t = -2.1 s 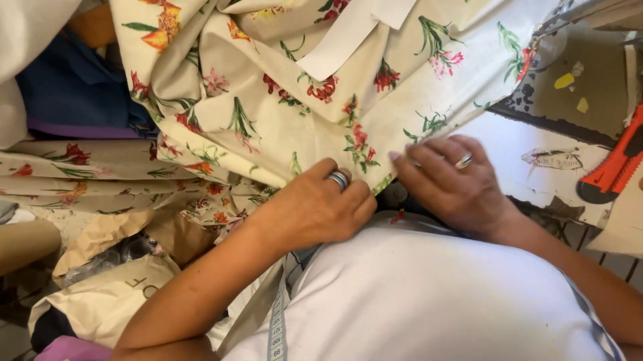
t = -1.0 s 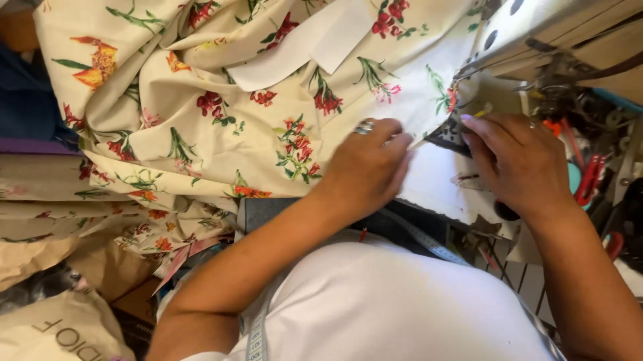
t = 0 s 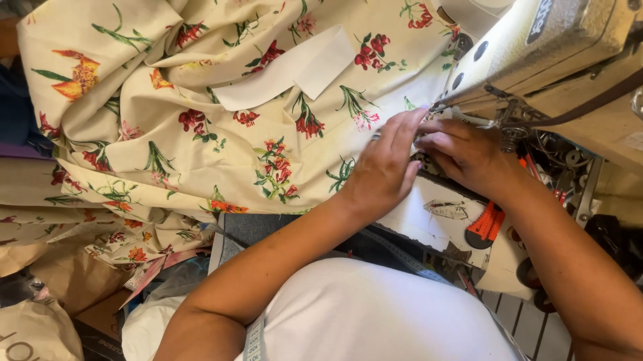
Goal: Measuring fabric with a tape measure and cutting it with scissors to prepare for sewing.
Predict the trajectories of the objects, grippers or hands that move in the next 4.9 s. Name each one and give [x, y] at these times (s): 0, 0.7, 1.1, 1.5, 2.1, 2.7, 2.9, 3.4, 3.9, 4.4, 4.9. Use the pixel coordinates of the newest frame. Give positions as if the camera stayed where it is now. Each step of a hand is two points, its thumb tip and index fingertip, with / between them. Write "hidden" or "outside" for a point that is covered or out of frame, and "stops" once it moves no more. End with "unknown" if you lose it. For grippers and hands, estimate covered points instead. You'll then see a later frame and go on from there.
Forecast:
cream floral fabric: [231, 120] [231, 118] [232, 118] [230, 119] [232, 120] [234, 119] [233, 118] [238, 84] [254, 59] [263, 54] [254, 69]
left hand: [413, 161]/[425, 109] [401, 146]/[409, 89] [406, 144]/[402, 91] [412, 158]/[411, 131] [383, 157]/[391, 162] [393, 160]/[389, 164] [396, 161]/[393, 157] [382, 170]/[407, 158] [394, 173]/[405, 163] [396, 198]/[409, 160] [400, 198]/[413, 158]
right hand: [422, 145]/[418, 143] [440, 133]/[430, 133] [421, 138]/[416, 140] [427, 141]/[423, 138] [428, 145]/[413, 146] [416, 142]/[418, 137] [415, 143]/[417, 134] [422, 146]/[416, 137] [416, 145]/[420, 134] [420, 145]/[427, 132] [425, 143]/[431, 129]

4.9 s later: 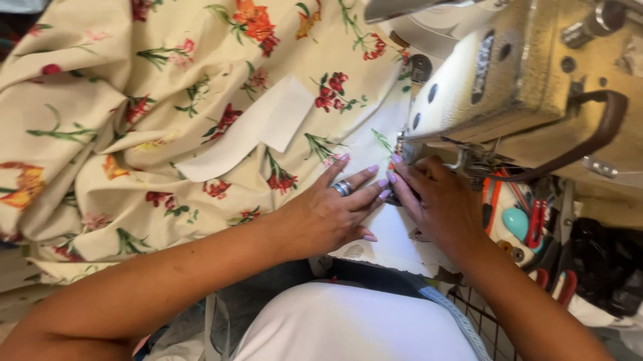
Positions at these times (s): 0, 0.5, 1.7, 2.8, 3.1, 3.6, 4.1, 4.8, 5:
cream floral fabric: [206, 135] [210, 139] [210, 167] [223, 184] [227, 189] [254, 161] [250, 179] [253, 171] [248, 169]
white fabric strip: [253, 128] [253, 128] [253, 128] [208, 160] [195, 169] hidden hidden [323, 175] [341, 165]
left hand: [377, 240]/[384, 195] [387, 233]/[390, 190] [333, 205]/[349, 193] unknown
right hand: [393, 179]/[397, 162] [398, 174]/[400, 164] [326, 274]/[320, 266] [379, 271]/[380, 274] [372, 248]/[355, 237] [375, 260]/[366, 250] [365, 269]/[366, 252] [353, 258]/[364, 221] [355, 260]/[360, 231]

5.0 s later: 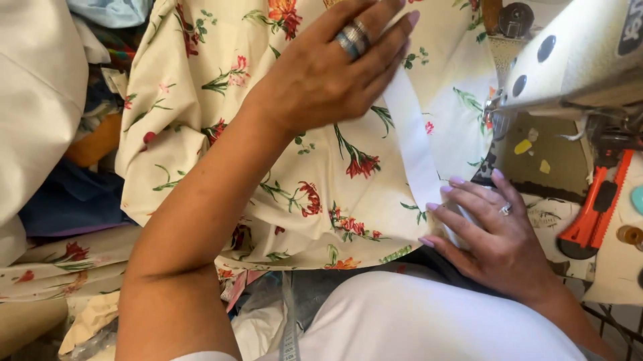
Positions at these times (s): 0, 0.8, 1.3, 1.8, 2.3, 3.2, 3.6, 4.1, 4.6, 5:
cream floral fabric: [311, 145] [281, 157] stops
white fabric strip: [412, 135] [359, 83] [403, 156] [394, 162] [393, 177] [395, 188] [394, 185] [394, 182] [395, 184] [400, 185]
scissors with red and black handles: [638, 266] [638, 266] outside outside [550, 294] [532, 292] [529, 290] [529, 292] [525, 287] [562, 298]
left hand: [390, 56]/[397, 36] [415, 204]/[423, 184] [513, 197]/[506, 188] [515, 193]/[513, 180] [523, 210]/[536, 183] [517, 229]/[531, 181] [517, 230]/[529, 179] [518, 228]/[528, 177] [517, 234]/[531, 179] [518, 249]/[529, 193]
right hand: [426, 237]/[432, 207] [528, 254]/[536, 250] outside outside outside/[552, 293] [533, 354]/[529, 279] [528, 345]/[534, 281] [524, 343]/[534, 279] [514, 338]/[529, 278] [543, 343]/[572, 291]

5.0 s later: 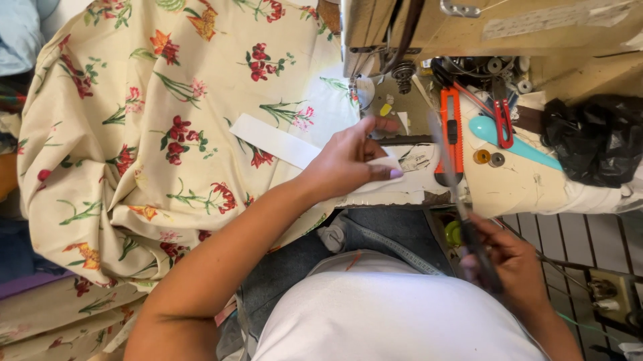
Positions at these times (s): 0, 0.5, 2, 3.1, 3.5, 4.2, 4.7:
cream floral fabric: [181, 140] [181, 140] [181, 140] [181, 140] [181, 140] [189, 185] [192, 194]
white fabric strip: [296, 151] [309, 189] [235, 127] [238, 128] [239, 129] [278, 142] [277, 142]
scissors with red and black handles: [465, 223] [542, 154] [510, 178] stops
left hand: [399, 177]/[396, 135] [347, 158]/[336, 170] [328, 162]/[326, 142] [334, 160]/[332, 138] [331, 156]/[334, 138] [327, 181]/[328, 180] [340, 187]/[330, 182]
right hand: [462, 265]/[470, 215] [539, 174]/[555, 153] [346, 174]/[331, 167] [349, 169]/[339, 167] [346, 173]/[333, 168] [343, 183]/[339, 177] [337, 172]/[335, 166]

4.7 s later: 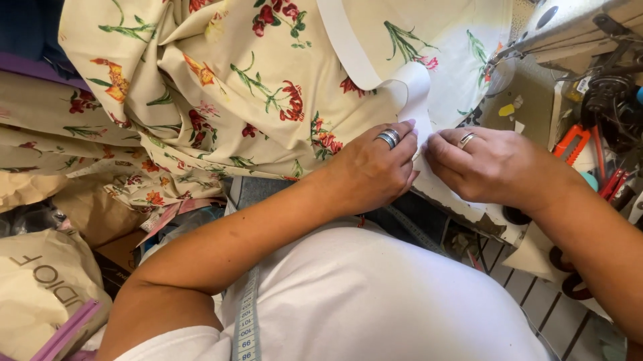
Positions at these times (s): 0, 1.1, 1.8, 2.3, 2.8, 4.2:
cream floral fabric: [276, 85] [285, 72] [284, 71] [280, 71] [294, 65] [292, 62]
left hand: [422, 169]/[411, 155] [422, 157]/[415, 143] [420, 159]/[411, 149] [406, 149]/[405, 144] [395, 126]/[391, 128] [411, 140]/[397, 141]
right hand: [433, 152]/[435, 144] [440, 143]/[432, 141] [437, 137]/[433, 141] [436, 163]/[432, 150] [441, 174]/[430, 157] [445, 170]/[432, 152]

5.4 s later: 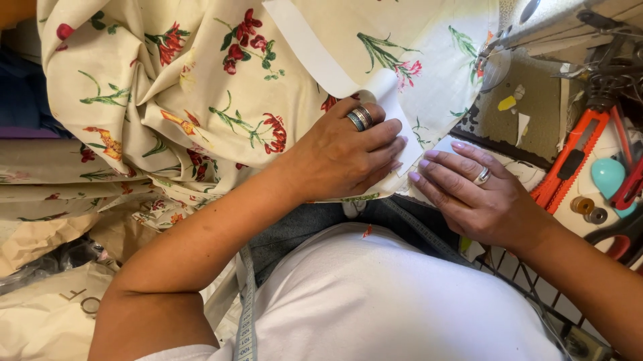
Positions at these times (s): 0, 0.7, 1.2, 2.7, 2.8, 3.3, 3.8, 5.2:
left hand: [404, 156]/[402, 141] [408, 152]/[398, 148] [392, 167]/[407, 160] [378, 192]/[395, 168] [386, 197]/[394, 169] [401, 173]/[385, 175] [389, 180]/[391, 170] [389, 173]/[395, 176]
right hand: [435, 194]/[412, 178] [434, 197]/[413, 177] [427, 190]/[413, 177] [415, 172]/[408, 164] [417, 164]/[410, 160] [413, 155]/[412, 156] [416, 146]/[419, 151] [404, 153]/[420, 118]

